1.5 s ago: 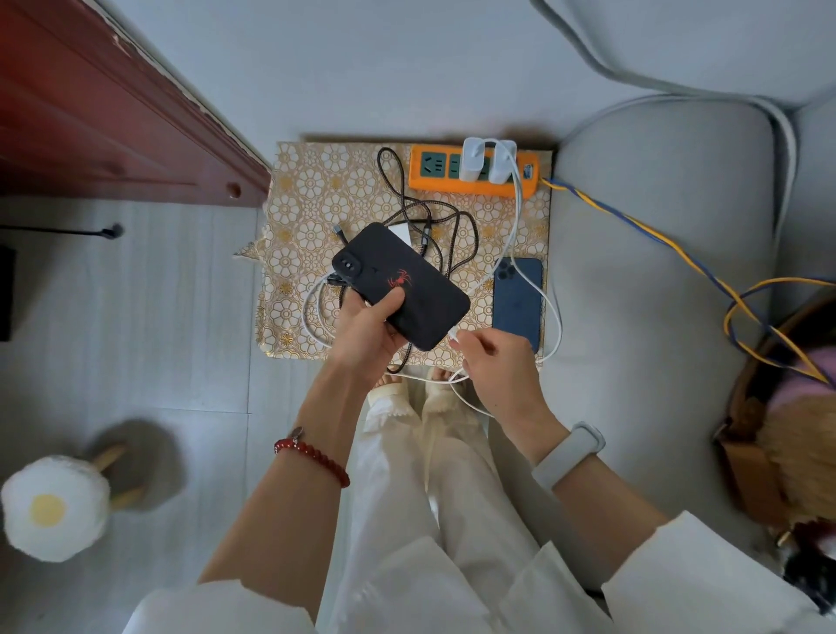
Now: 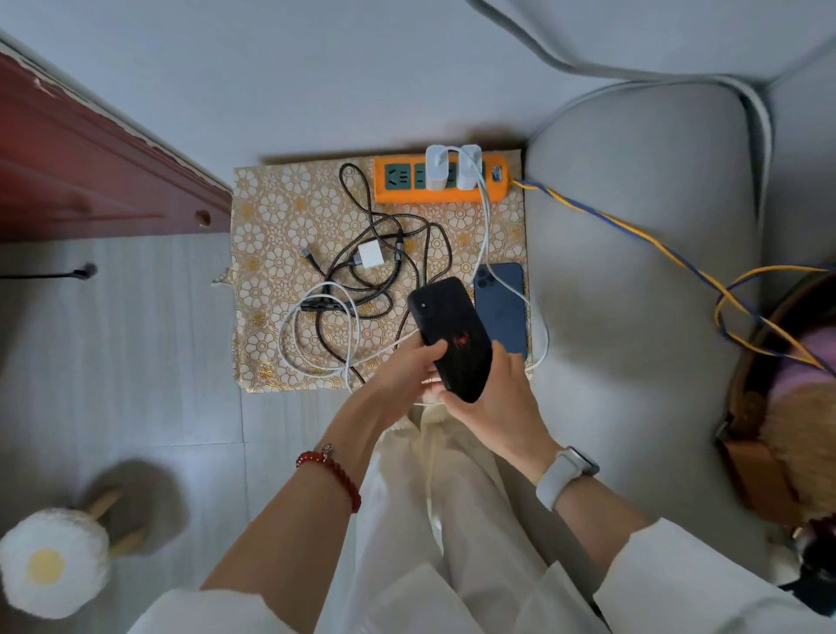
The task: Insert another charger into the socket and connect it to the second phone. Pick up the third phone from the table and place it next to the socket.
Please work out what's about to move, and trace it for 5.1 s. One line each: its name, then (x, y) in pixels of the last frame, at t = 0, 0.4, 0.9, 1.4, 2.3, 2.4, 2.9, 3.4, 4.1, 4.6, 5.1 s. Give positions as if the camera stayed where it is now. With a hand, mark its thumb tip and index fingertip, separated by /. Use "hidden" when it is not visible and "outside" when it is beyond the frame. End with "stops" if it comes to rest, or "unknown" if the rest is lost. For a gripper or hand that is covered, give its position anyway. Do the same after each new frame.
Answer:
black phone with red spider emblem: (452, 337) (468, 334) (437, 303) stops
white charging cable: (327, 333) (328, 314) (310, 314) (317, 324) stops
left hand: (448, 341)/(458, 332) (414, 286)/(413, 288) (385, 308)/(390, 297) (375, 358)/(375, 316) outside outside outside unknown
right hand: (436, 389)/(475, 348) (455, 372)/(491, 350) (409, 337)/(467, 319) (419, 347)/(465, 315) outside outside outside unknown

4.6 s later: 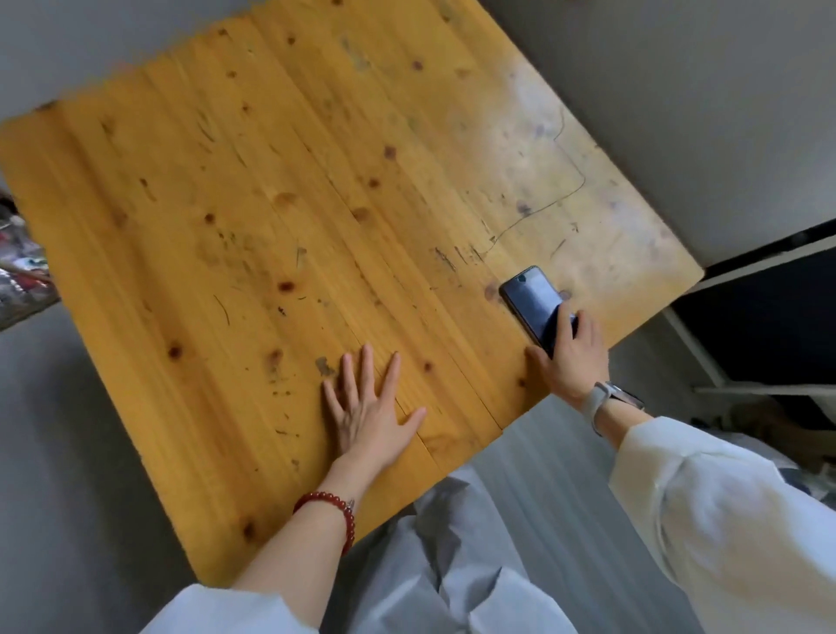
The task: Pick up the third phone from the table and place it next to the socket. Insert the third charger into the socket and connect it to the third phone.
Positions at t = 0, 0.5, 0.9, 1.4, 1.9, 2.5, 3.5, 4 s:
silver iPhone: (538, 309) (531, 381) outside outside hidden hidden outside outside
left hand: (423, 405)/(393, 347) (413, 400)/(397, 361) outside/(682, 591) outside unknown
right hand: (531, 345)/(563, 306) (525, 407)/(539, 411) outside outside unknown

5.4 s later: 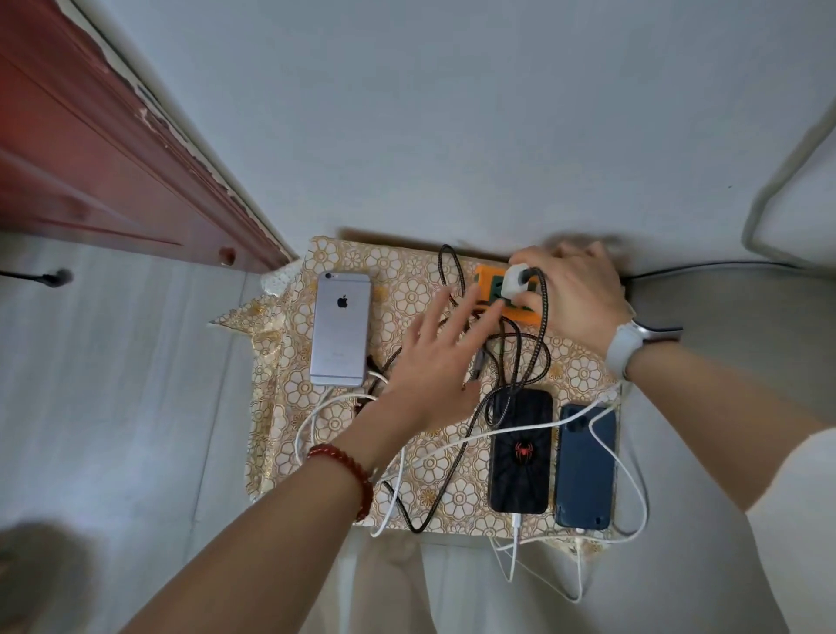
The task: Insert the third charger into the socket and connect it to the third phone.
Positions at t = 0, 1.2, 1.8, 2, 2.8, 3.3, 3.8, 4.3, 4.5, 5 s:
white charging cable: (398, 455) (398, 455) (398, 455) (398, 455) (398, 455) (398, 455) (372, 453) (370, 492) (368, 515) (466, 556)
black multi-head charging cable: (494, 366) (477, 362) (478, 363) (480, 367) (479, 370) (425, 406) (469, 363) (469, 382) (475, 390) (480, 399)
left hand: (471, 372)/(495, 291) (465, 382)/(465, 381) (454, 372)/(453, 370) (455, 368)/(452, 369) (437, 392)/(452, 367) (367, 437)/(351, 386) (336, 422)/(323, 394) (315, 492)/(314, 463) (313, 509)/(310, 474) (350, 520)/(352, 443)
right hand: (514, 290)/(511, 257) (516, 300)/(511, 267) (514, 301)/(509, 268) (523, 297)/(507, 263) (514, 295)/(508, 269) (435, 366)/(414, 309) (419, 408)/(414, 381) (428, 410)/(428, 400) (440, 426)/(438, 419) (448, 436)/(439, 431)

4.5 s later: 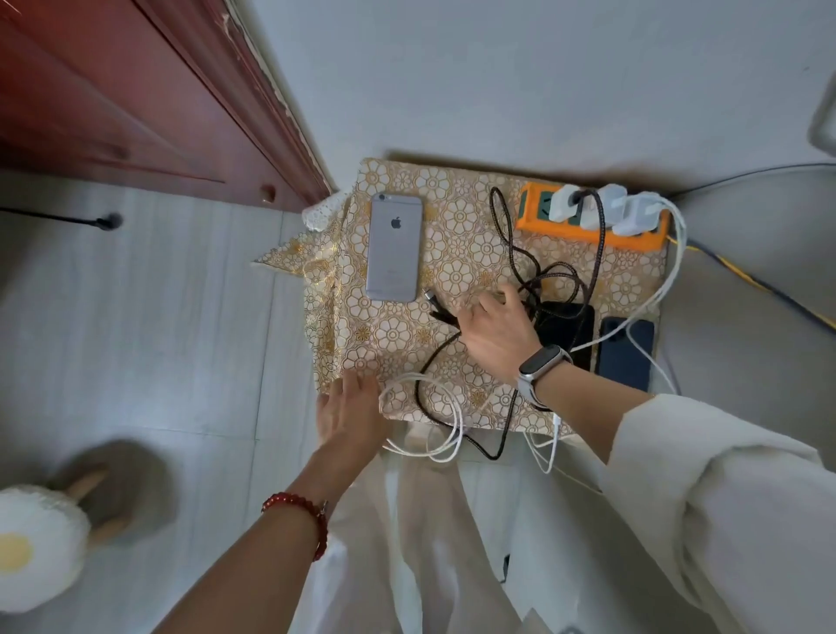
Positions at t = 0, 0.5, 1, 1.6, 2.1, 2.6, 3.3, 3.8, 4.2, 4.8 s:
white charging cable: (423, 414) (516, 440) stops
black multi-head charging cable: (522, 301) (528, 307) (518, 320) (521, 343) (498, 378) (489, 356) (551, 368) (617, 390) (579, 457) outside
left hand: (377, 407)/(371, 380) (411, 414)/(409, 351) (396, 419)/(399, 402) (483, 398)/(498, 405) (422, 487)/(437, 484) (383, 446)/(409, 433) (446, 363)/(447, 352) (472, 397)/(493, 406) (425, 531)/(463, 550) (441, 580)/(489, 603)
right hand: (489, 335)/(486, 330) (497, 343)/(488, 340) (524, 339)/(515, 320) (544, 328)/(540, 317) (528, 428)/(500, 408) (551, 326)/(541, 327) (704, 345)/(672, 353) (800, 360)/(778, 329) (615, 320)/(592, 329) (520, 621)/(482, 571)

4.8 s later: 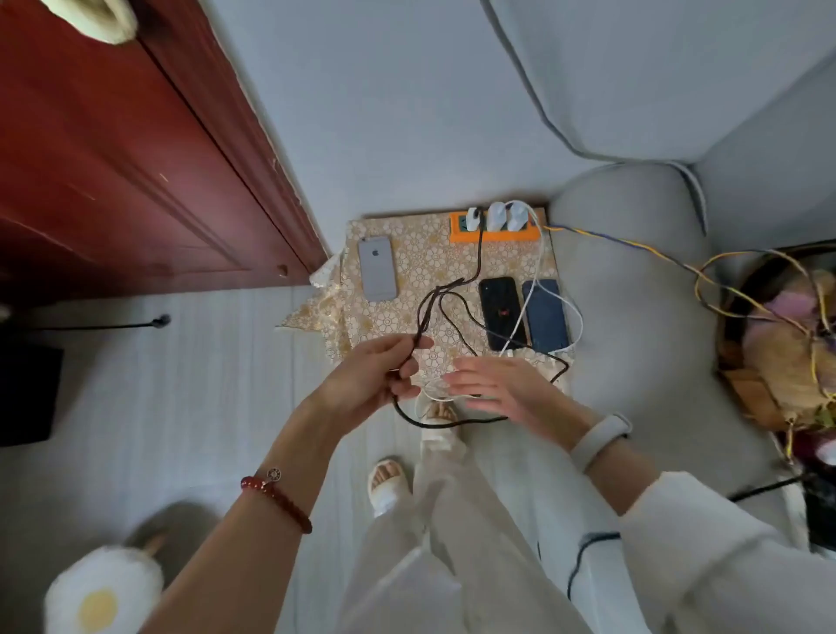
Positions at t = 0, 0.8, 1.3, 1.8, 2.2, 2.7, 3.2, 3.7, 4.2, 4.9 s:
silver iPhone: (378, 268) (378, 268) (378, 268) (378, 268) (378, 268) (378, 268) (378, 268) (378, 268) (378, 268) (367, 305)
black multi-head charging cable: (438, 340) (417, 417) (379, 418) (379, 402) (364, 391) (407, 334) (428, 305) (437, 307) (440, 307) (432, 299)
left hand: (416, 339)/(438, 344) (391, 424)/(409, 422) (354, 452)/(370, 451) (362, 442)/(379, 438) (352, 447)/(361, 443) (358, 313)/(362, 314) (338, 324)/(328, 323) (391, 270)/(360, 242) (396, 267)/(385, 234) (374, 284)/(350, 279)
right hand: (464, 374)/(448, 373) (439, 411)/(425, 440) (375, 436)/(362, 442) (381, 348)/(369, 366) (353, 353)/(347, 355) (366, 322)/(363, 324) (392, 300)/(387, 313) (388, 307)/(387, 320) (397, 313)/(399, 315) (402, 321)/(399, 321)

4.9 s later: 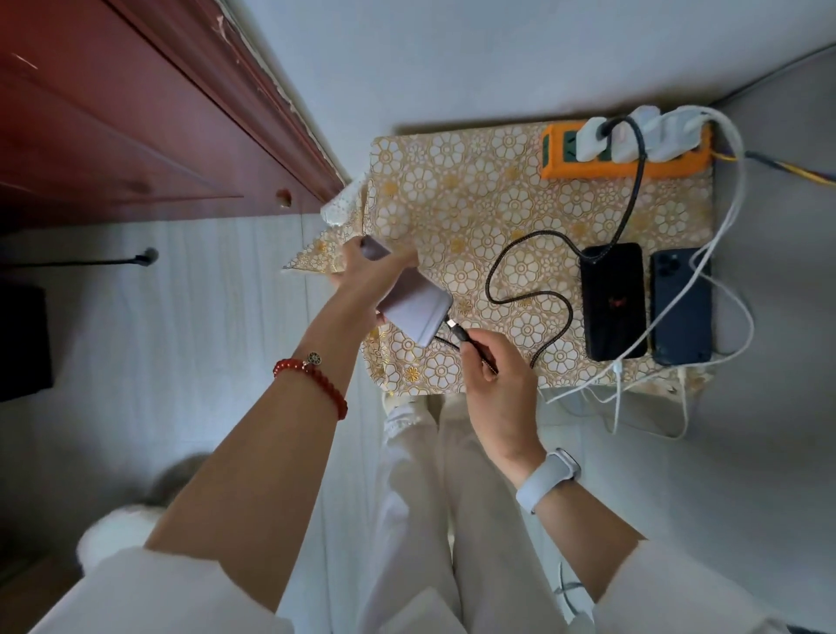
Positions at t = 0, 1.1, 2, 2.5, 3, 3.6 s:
silver iPhone: (405, 293) (404, 300) (402, 351) (412, 333) (426, 334) (431, 323)
black multi-head charging cable: (522, 307) (525, 314) (528, 313) (529, 327) (538, 303) (538, 303)
left hand: (418, 262)/(378, 243) (413, 266)/(366, 248) (428, 322)/(374, 283) (451, 331)/(410, 258) (458, 338)/(436, 265) (410, 374)/(403, 316)
right hand: (467, 342)/(460, 335) (465, 349)/(459, 346) (456, 395)/(454, 367) (452, 445)/(425, 441) (496, 388)/(479, 364) (442, 374)/(429, 316)

